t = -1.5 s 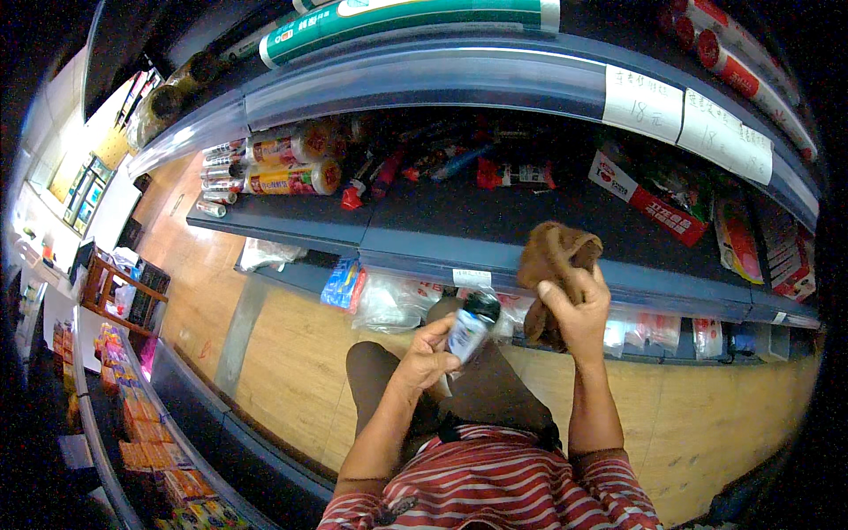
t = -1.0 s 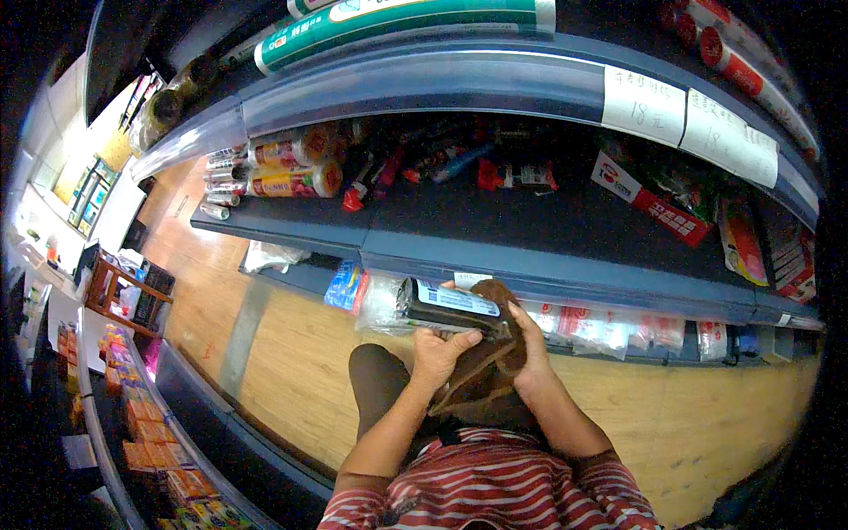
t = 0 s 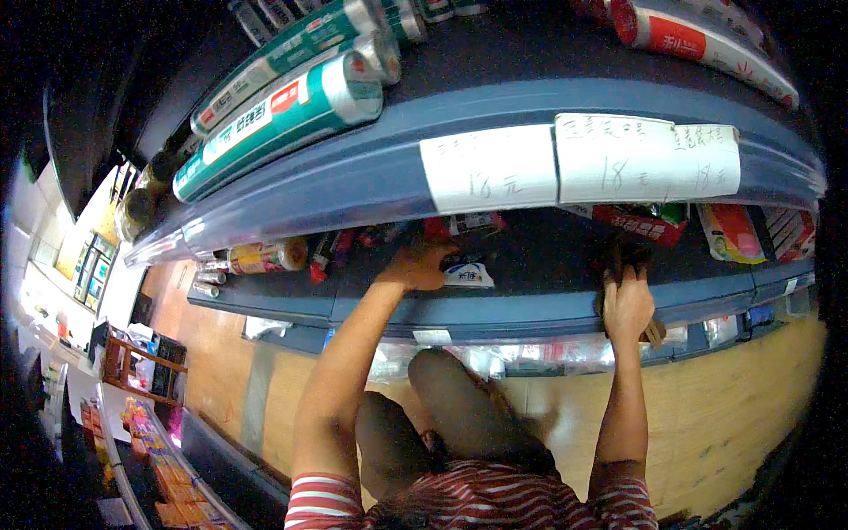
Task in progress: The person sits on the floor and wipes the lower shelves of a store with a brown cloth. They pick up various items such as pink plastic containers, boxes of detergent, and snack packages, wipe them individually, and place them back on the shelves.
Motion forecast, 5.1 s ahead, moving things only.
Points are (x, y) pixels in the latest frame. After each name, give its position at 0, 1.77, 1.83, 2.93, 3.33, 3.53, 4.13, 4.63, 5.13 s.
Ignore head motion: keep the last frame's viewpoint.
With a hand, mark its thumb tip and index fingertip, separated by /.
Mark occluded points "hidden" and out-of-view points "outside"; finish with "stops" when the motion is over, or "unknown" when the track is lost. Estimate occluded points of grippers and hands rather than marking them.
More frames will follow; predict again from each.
brown cloth: (623, 262) (423, 352) (426, 353) (415, 395) (440, 363) (441, 371) (426, 375) (477, 353) (449, 364)
red and black packet: (466, 225) (414, 390) (413, 392) (388, 349) (404, 384) (386, 375) (351, 373) (364, 393) (415, 384)
left hand: (442, 273)/(458, 246) (411, 418)/(414, 377) (408, 422)/(412, 382) (377, 385)/(411, 366) (416, 411)/(432, 379) (395, 398)/(401, 367) (379, 383)/(374, 373) (370, 415)/(373, 376) (406, 403)/(401, 369)
right hand: (611, 273)/(624, 270) (429, 379)/(436, 358) (428, 380)/(437, 360) (416, 429)/(419, 401) (439, 373)/(440, 355) (441, 381)/(441, 365) (426, 400)/(431, 375) (477, 343)/(477, 333) (457, 357)/(445, 350)

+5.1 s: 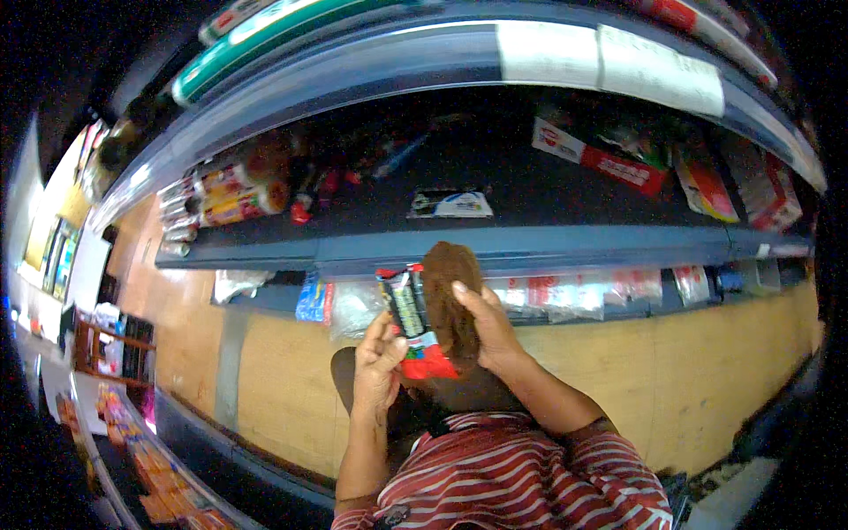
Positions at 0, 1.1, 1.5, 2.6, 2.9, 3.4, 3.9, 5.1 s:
brown cloth: (450, 294) (426, 330) (426, 343) (587, 217) (585, 216) (588, 217) (590, 220) (481, 269)
red and black packet: (415, 318) (383, 319) (360, 307) (450, 176) stops
red and black packet: (306, 193) (306, 193) (306, 193) (306, 193) (306, 193) (315, 193) (328, 237) (393, 312)
left hand: (405, 341)/(395, 307) (392, 345)/(375, 308) (375, 334)/(364, 305) (444, 184)/(439, 149) (390, 175)/(375, 153) (324, 212)/(307, 199) (325, 253)/(340, 242) (386, 331)/(400, 309)
right hand: (460, 284)/(443, 280) (430, 312)/(411, 306) (430, 340)/(409, 332) (574, 220)/(587, 219) (576, 223)/(590, 224) (580, 223)/(592, 218) (581, 217)/(592, 217) (469, 284)/(475, 266)

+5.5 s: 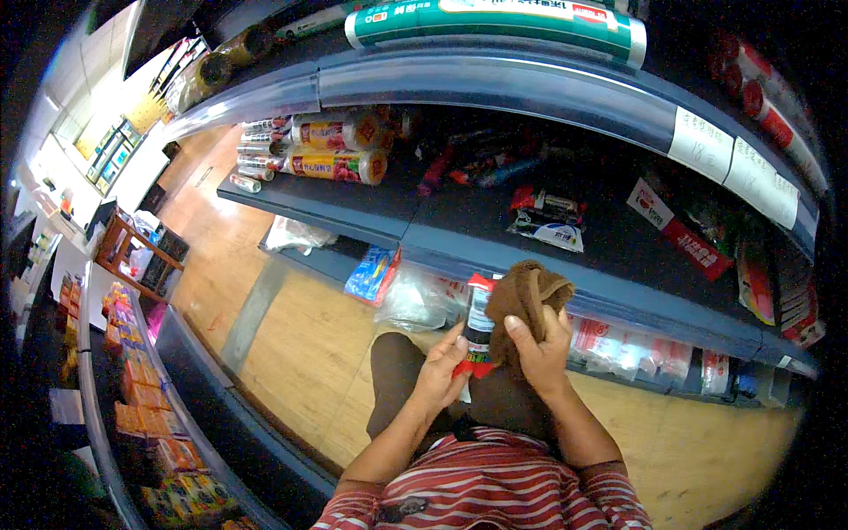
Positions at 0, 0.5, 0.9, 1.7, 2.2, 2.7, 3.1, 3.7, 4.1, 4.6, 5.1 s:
brown cloth: (526, 302) (543, 298) (549, 308) (518, 328) (502, 344) (498, 340) (520, 322) (490, 339) (621, 288) (639, 274) (639, 272)
red and black packet: (478, 325) (495, 359) (488, 357) (476, 329) (463, 313) (460, 325) (450, 325) (432, 312) (448, 260) (496, 188) (500, 206)
left hand: (462, 336)/(478, 319) (457, 359)/(493, 359) (452, 353)/(479, 346) (449, 336)/(466, 317) (437, 322)/(448, 309) (467, 363)/(467, 326) (448, 346)/(450, 311) (419, 327)/(430, 300) (441, 263)/(447, 251) (503, 207)/(491, 184) (429, 190)/(419, 183)
right hand: (512, 322)/(524, 308) (554, 306)/(540, 291) (545, 342)/(554, 326) (529, 309)/(516, 299) (508, 323)/(495, 308) (502, 330)/(491, 315) (528, 314)/(518, 302) (489, 342)/(487, 324) (628, 274)/(622, 268) (628, 276)/(638, 275) (627, 278)/(638, 275)

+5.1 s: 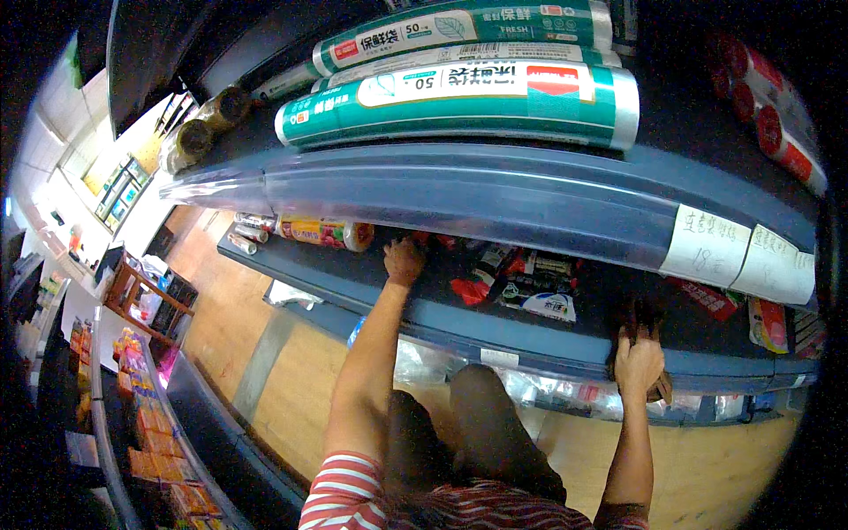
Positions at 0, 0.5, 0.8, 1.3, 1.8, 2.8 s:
brown cloth: (639, 326) (638, 331) (638, 338) (456, 420) (550, 362) (494, 399)
pink plastic bag roll: (419, 241) (407, 273) (415, 349) (456, 374) (454, 412) (445, 398)
left hand: (420, 248)/(410, 241) (397, 292)/(398, 299) (401, 371)/(422, 367) (429, 403)/(448, 388) (429, 427)/(456, 406) (464, 435)/(460, 395)
right hand: (624, 334)/(638, 328) (627, 333)/(639, 335) (635, 331)/(645, 332) (452, 444)/(461, 427) (553, 363)/(557, 346) (481, 417)/(489, 387)

